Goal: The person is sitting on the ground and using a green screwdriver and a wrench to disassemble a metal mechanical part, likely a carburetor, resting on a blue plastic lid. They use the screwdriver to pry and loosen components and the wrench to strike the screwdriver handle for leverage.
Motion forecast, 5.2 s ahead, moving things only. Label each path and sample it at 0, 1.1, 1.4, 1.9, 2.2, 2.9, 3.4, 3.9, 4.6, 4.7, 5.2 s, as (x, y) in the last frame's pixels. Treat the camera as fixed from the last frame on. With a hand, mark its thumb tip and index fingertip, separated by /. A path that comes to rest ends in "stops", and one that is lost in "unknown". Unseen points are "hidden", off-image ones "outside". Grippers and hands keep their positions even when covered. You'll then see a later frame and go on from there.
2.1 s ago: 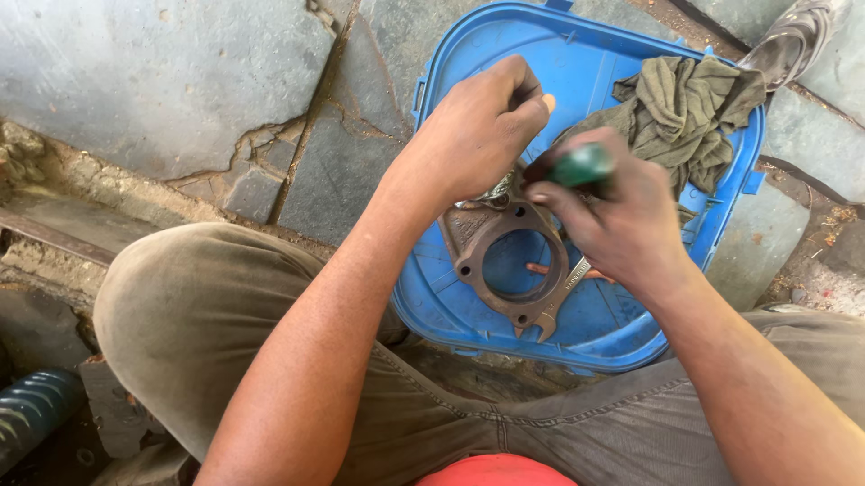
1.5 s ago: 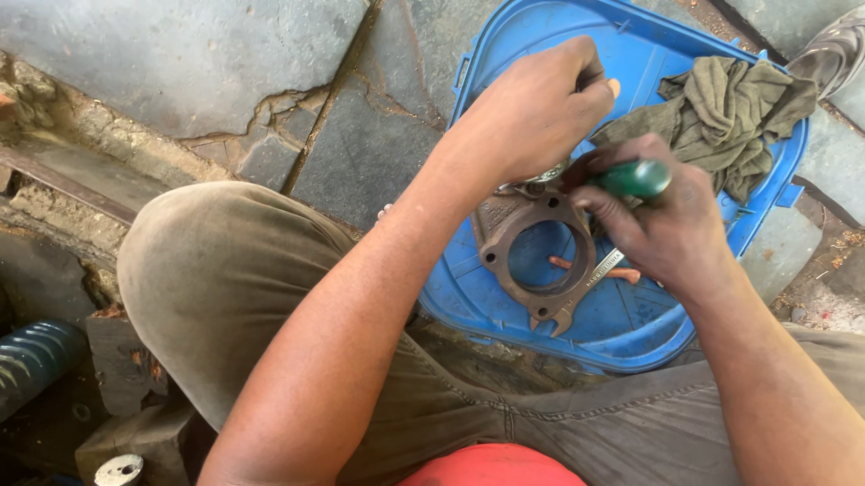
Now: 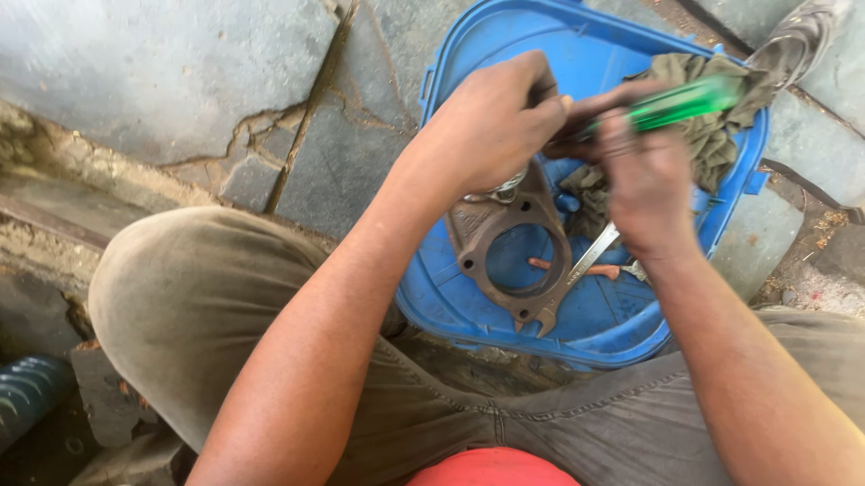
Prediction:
green-handled screwdriver: (642, 115) (644, 109) (638, 116) (642, 117) (608, 139) (631, 142) (631, 139) (628, 142) (615, 152) (606, 154) (621, 148)
metal flanged housing with shaft: (503, 216) (518, 215) stops
right hand: (610, 113)/(595, 107) (598, 117)/(592, 113) (593, 125)/(591, 118) (594, 128)/(595, 121) (561, 155)/(575, 135) (578, 150)/(585, 136) (580, 143)/(585, 132) (574, 151)/(583, 138) (568, 156)/(572, 148) (563, 161)/(561, 153) (570, 152)/(567, 153)

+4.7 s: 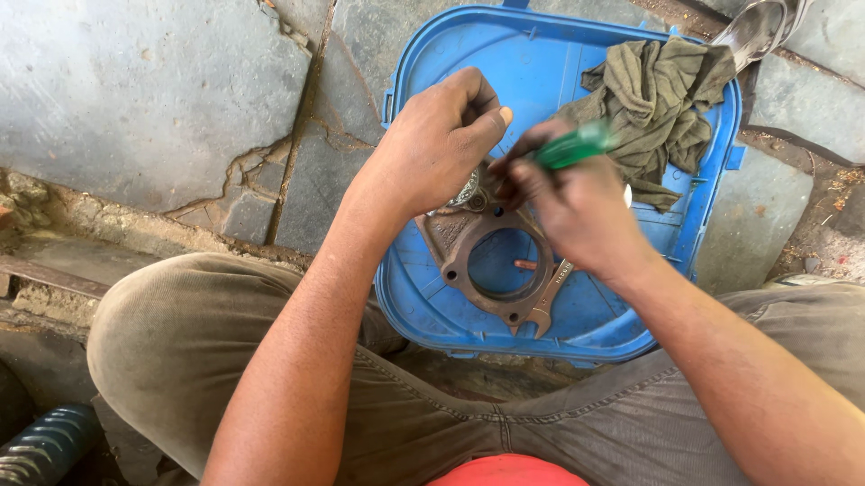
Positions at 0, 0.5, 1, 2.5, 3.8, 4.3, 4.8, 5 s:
green-handled screwdriver: (560, 153) (572, 145) (571, 150) (576, 135) (564, 137) (563, 151) (555, 173) (547, 221)
right hand: (518, 164)/(516, 156) (522, 155)/(522, 156) (523, 159)/(521, 155) (528, 143)/(520, 140) (526, 159)/(521, 159) (517, 162)/(516, 152) (510, 184)/(517, 160) (518, 226)/(529, 200)

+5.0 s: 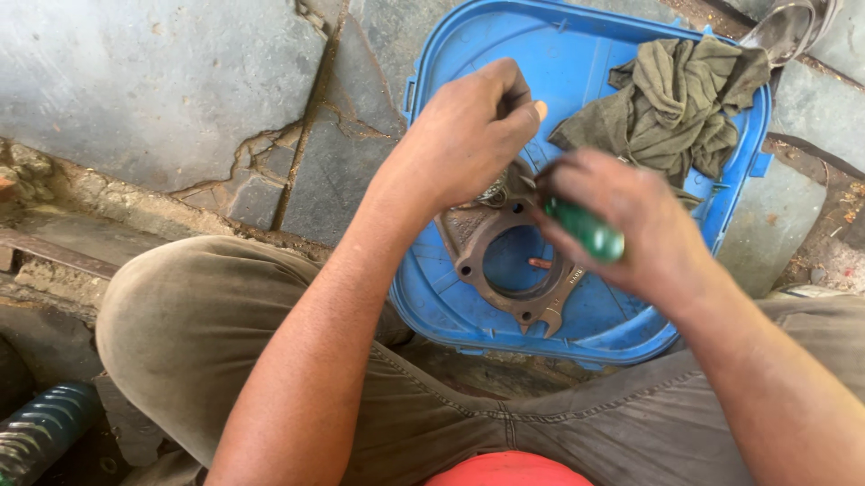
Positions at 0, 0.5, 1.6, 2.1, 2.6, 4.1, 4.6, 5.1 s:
green-handled screwdriver: (570, 220) (561, 275) (560, 265) (586, 249) (559, 263) (612, 199) (640, 153) (627, 192)
left hand: (534, 105)/(514, 111) (538, 98)/(516, 104) (536, 112)/(512, 117) (538, 110)/(515, 116) (539, 112)/(516, 117) (533, 118)/(512, 120) (533, 120)/(511, 119) (538, 123)/(518, 122)
right hand: (541, 224)/(553, 198) (535, 261)/(518, 230) (511, 251)/(506, 215) (519, 248)/(528, 199) (508, 257)/(514, 212) (552, 189)/(539, 173) (579, 152)/(568, 160) (556, 193)/(549, 179)

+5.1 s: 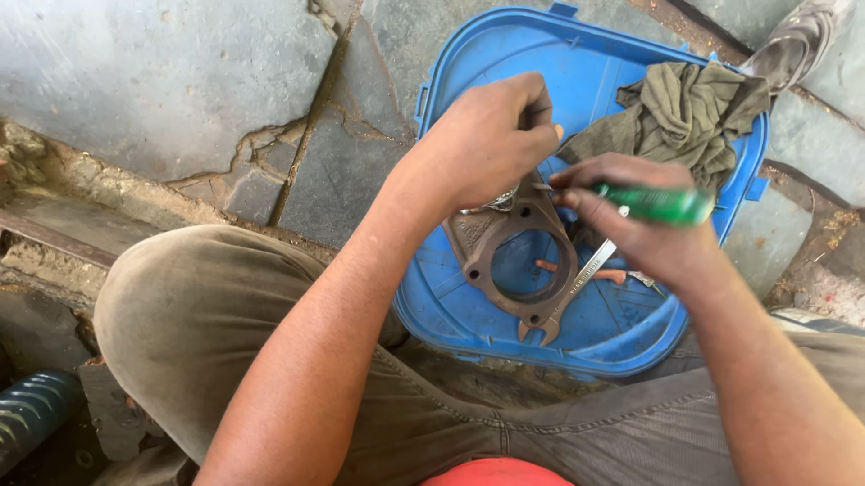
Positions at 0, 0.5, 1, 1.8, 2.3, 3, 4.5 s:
green-handled screwdriver: (635, 201) (600, 242) (588, 274) (570, 283) (570, 268) (627, 194) (633, 204)
left hand: (553, 131)/(532, 129) (553, 123)/(532, 124) stops
right hand: (566, 199)/(559, 185) (550, 231)/(550, 215) (548, 260)/(544, 232) (542, 271)/(527, 226) (527, 255)/(512, 220) (576, 189)/(562, 166) (567, 208)/(566, 186)

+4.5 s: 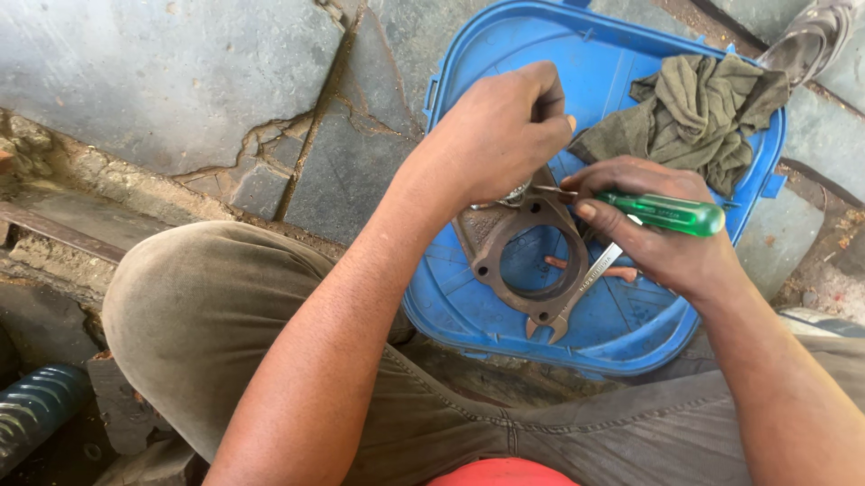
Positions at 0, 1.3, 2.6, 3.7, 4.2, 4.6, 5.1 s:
green-handled screwdriver: (642, 208) (633, 221) (665, 181) (493, 295) (499, 300) (546, 312) (544, 300)
metal flanged housing with shaft: (511, 217) (514, 218) (514, 212) (527, 192) (550, 180) (538, 196) (532, 198)
left hand: (566, 121)/(542, 117) (563, 117)/(541, 117) (572, 105)/(546, 105) (585, 77)/(569, 74) (609, 77)/(592, 75) (609, 77)/(590, 76) (597, 75)/(582, 74)
right hand: (576, 211)/(575, 190) (570, 227)/(568, 209) (602, 182)/(587, 180) (503, 320)/(462, 281) (476, 303)/(470, 287) (523, 314)/(513, 292) (527, 307)/(507, 291)

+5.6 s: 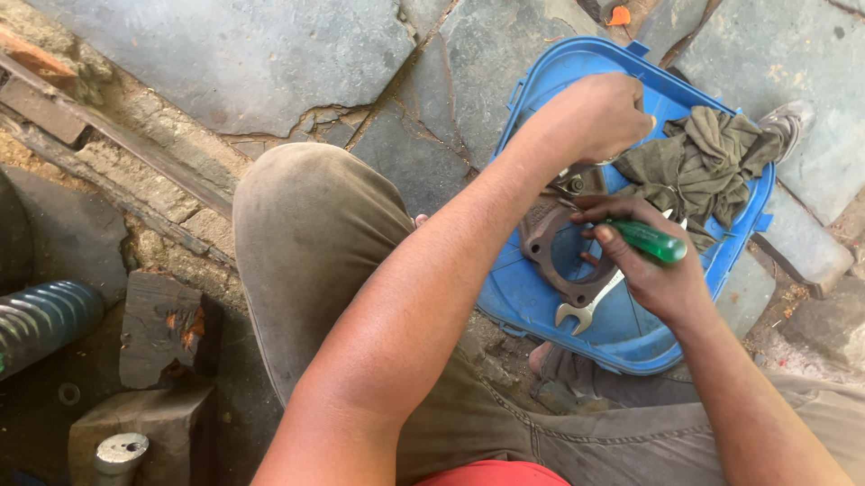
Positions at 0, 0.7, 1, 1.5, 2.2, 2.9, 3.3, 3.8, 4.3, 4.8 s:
green-handled screwdriver: (629, 232) (626, 236) (621, 225) (616, 248) (580, 334) (662, 246) (614, 298) (587, 321) (577, 292) (563, 266)
metal flanged housing with shaft: (562, 209) (562, 205) (560, 204) (557, 206) (554, 210) (555, 207) (546, 210) (564, 211) (586, 209) (583, 211)
left hand: (640, 118)/(623, 120) (637, 118)/(621, 120) (636, 120)/(618, 119) (632, 124)/(614, 125) (626, 124)/(608, 124) (617, 132)/(593, 134) (612, 134)/(586, 139) (609, 129)/(593, 132) (625, 130)/(612, 133) (624, 125)/(606, 138)
right hand: (595, 231)/(587, 216) (587, 243)/(579, 238) (585, 226)/(574, 219) (576, 272)/(581, 286) (556, 340)/(557, 321) (632, 235)/(608, 258) (583, 306)/(586, 282) (583, 364)/(554, 323) (574, 301)/(566, 278) (575, 314)/(568, 272)

